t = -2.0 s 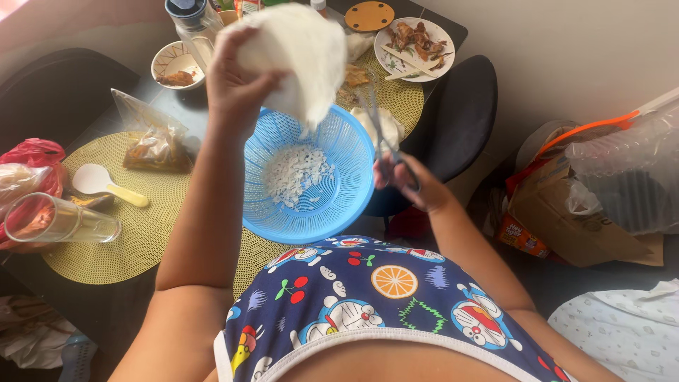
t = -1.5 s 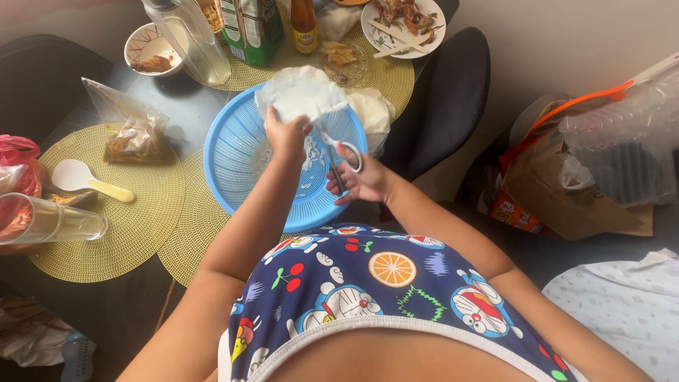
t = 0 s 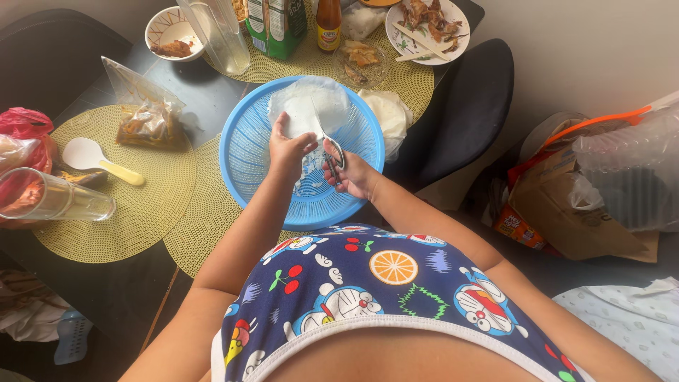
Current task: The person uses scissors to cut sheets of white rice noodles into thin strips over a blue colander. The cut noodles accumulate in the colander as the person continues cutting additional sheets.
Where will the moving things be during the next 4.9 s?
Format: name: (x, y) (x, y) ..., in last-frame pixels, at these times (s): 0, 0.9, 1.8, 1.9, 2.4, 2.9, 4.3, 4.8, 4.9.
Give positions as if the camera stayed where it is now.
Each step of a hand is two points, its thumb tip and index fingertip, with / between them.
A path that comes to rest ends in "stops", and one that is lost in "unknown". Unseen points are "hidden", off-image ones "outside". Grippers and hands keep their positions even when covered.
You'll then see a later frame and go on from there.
metal scissors: (326, 143) (333, 142) (333, 147) (333, 147) (345, 144) (317, 149) stops
white rice noodle sheet: (310, 106) (313, 110) (309, 133) (309, 133) (293, 76) (281, 90) (280, 99) (285, 102) (285, 102)
left hand: (313, 135)/(286, 113) (321, 147)/(300, 116) (319, 170)/(303, 131) (316, 175)/(301, 135) (305, 110)/(284, 76) (295, 117)/(271, 88) (293, 124)/(271, 101) (298, 128)/(275, 103) (299, 130)/(277, 104)
right hand: (328, 139)/(326, 168) (334, 140)/(326, 162) (335, 145)/(327, 169) (335, 145)/(327, 170) (350, 139)/(335, 163) (321, 153)/(319, 178) (315, 152)/(315, 173) stops

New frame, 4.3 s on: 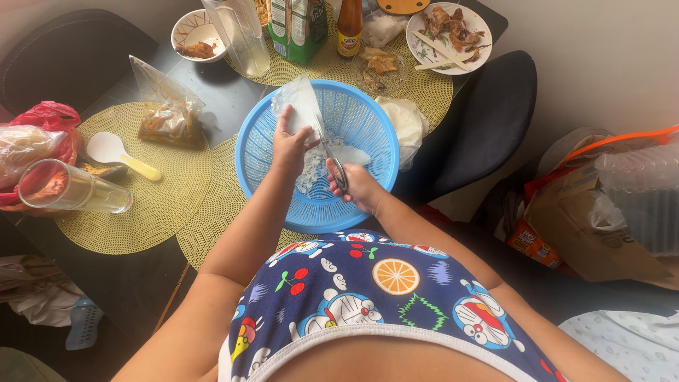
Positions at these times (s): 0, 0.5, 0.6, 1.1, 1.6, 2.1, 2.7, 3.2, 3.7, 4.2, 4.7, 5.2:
metal scissors: (329, 155) (329, 155) (330, 155) (333, 157) (340, 158) (346, 157) (352, 151) (337, 154) (335, 157) (336, 155) (336, 153) (339, 149)
white rice noodle sheet: (299, 105) (303, 109) (304, 109) (308, 116) (317, 121) (325, 130) (314, 96) (309, 96) (310, 98) (312, 104) (317, 112) (323, 117)
left hand: (310, 130)/(290, 107) (316, 135)/(294, 109) (316, 137)/(296, 110) (322, 147)/(303, 115) (329, 158)/(311, 122) (335, 171)/(320, 132) (321, 119)/(305, 88) (318, 119)/(301, 89) (319, 121)/(300, 91) (324, 128)/(306, 97) (324, 138)/(314, 107) (328, 145)/(317, 107)
right hand: (331, 159)/(330, 179) (328, 159)/(326, 177) (329, 157)/(327, 177) (333, 161)/(327, 176) (338, 159)/(328, 174) (345, 156)/(338, 175) (355, 154)/(342, 177) (341, 156)/(337, 181) (334, 163)/(334, 182) (334, 159)/(331, 178) (338, 155)/(335, 178) (342, 151)/(333, 174)

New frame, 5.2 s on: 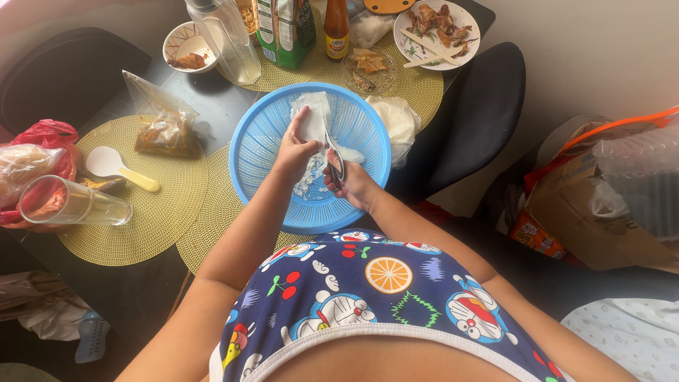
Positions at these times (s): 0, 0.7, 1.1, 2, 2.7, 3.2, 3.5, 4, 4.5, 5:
white rice noodle sheet: (313, 117) (319, 122) (318, 130) (297, 94) (305, 101) (308, 112) (319, 120) (323, 121) (317, 130) (299, 93)
left hand: (319, 144)/(307, 108) (321, 159)/(314, 114) (316, 166)/(315, 122) (302, 111)/(287, 81) (308, 121)/(292, 93) (310, 131)/(296, 102) (319, 140)/(307, 109) (324, 150)/(317, 116) (316, 158)/(312, 118) (302, 114)/(289, 81)

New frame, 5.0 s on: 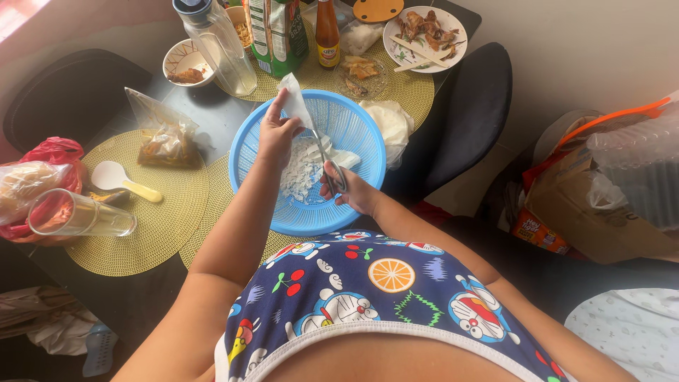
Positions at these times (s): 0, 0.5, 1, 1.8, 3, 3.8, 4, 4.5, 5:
metal scissors: (325, 158) (325, 158) (327, 154) (332, 155) (370, 126) (376, 134) (383, 124) (339, 153) (330, 155)
white rice noodle sheet: (295, 101) (303, 103) (312, 111) (322, 112) (318, 131) hidden hidden hidden hidden
white rice noodle half sheet: (344, 158) (344, 158) (344, 158) (344, 158) (344, 158) (352, 155) (354, 135) (314, 101) (314, 105)
left hand: (299, 121)/(285, 90) (305, 122)/(288, 87) (311, 130)/(299, 93) (325, 143)/(318, 105) (318, 141)/(316, 121) (345, 158)/(340, 151) (341, 134)/(335, 116) (308, 111)/(299, 104) (310, 123)/(309, 108)
right hand: (331, 160)/(322, 181) (327, 161)/(323, 181) (328, 159)/(323, 177) (331, 158)/(325, 175) (384, 128)/(363, 156) (388, 139)/(369, 164) (396, 137)/(374, 159) (348, 159)/(340, 186) (335, 159)/(331, 185)

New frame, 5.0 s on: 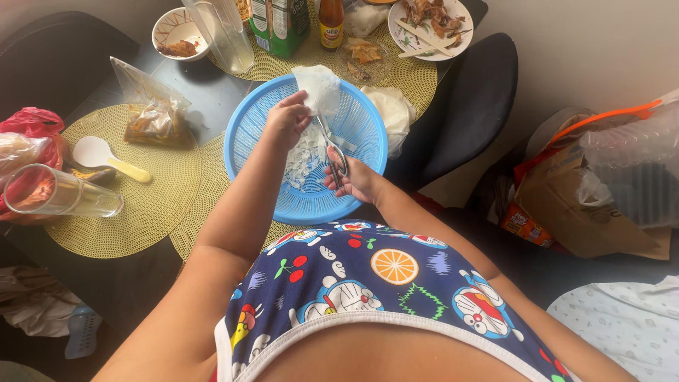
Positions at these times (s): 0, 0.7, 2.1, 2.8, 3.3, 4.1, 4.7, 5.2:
white rice noodle half sheet: (318, 89) (319, 92) (316, 98) (320, 104) (318, 91) (336, 101) (348, 114) (350, 111)
left hand: (307, 107)/(305, 92) (310, 115)/(302, 98) (316, 132)/(310, 105) (312, 107)/(308, 92) (305, 92)/(297, 74) (319, 103)/(302, 76) (325, 112)/(321, 94) (333, 95)/(319, 79)

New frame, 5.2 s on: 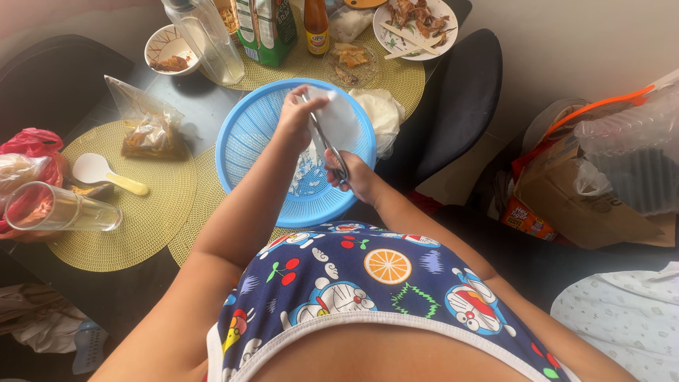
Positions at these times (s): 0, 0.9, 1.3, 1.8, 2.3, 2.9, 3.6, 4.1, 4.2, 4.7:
metal scissors: (325, 143) (348, 146) (330, 155) (328, 150) (330, 151) (327, 152) (311, 153) (308, 157) stops
white rice noodle half sheet: (337, 117) (296, 96) (302, 101) (311, 104) (308, 102) (317, 113) (303, 115) (286, 107) (291, 106) (291, 116)
left hand: (325, 102)/(311, 88) (298, 100)/(288, 91) (299, 117)/(294, 101) (309, 127)/(305, 103) (310, 127)/(302, 101) (314, 135)/(303, 103) (292, 126)/(283, 104) (288, 132)/(270, 101) (291, 136)/(270, 101) (289, 141)/(265, 112)
right hand: (329, 150)/(326, 170) (356, 147)/(343, 176) (338, 155)/(331, 186) (334, 154)/(332, 181) (332, 158)/(334, 180) (329, 156)/(330, 177) (315, 157)/(316, 179) (314, 165)/(309, 177) (315, 160)/(307, 173) (314, 164)/(304, 178)

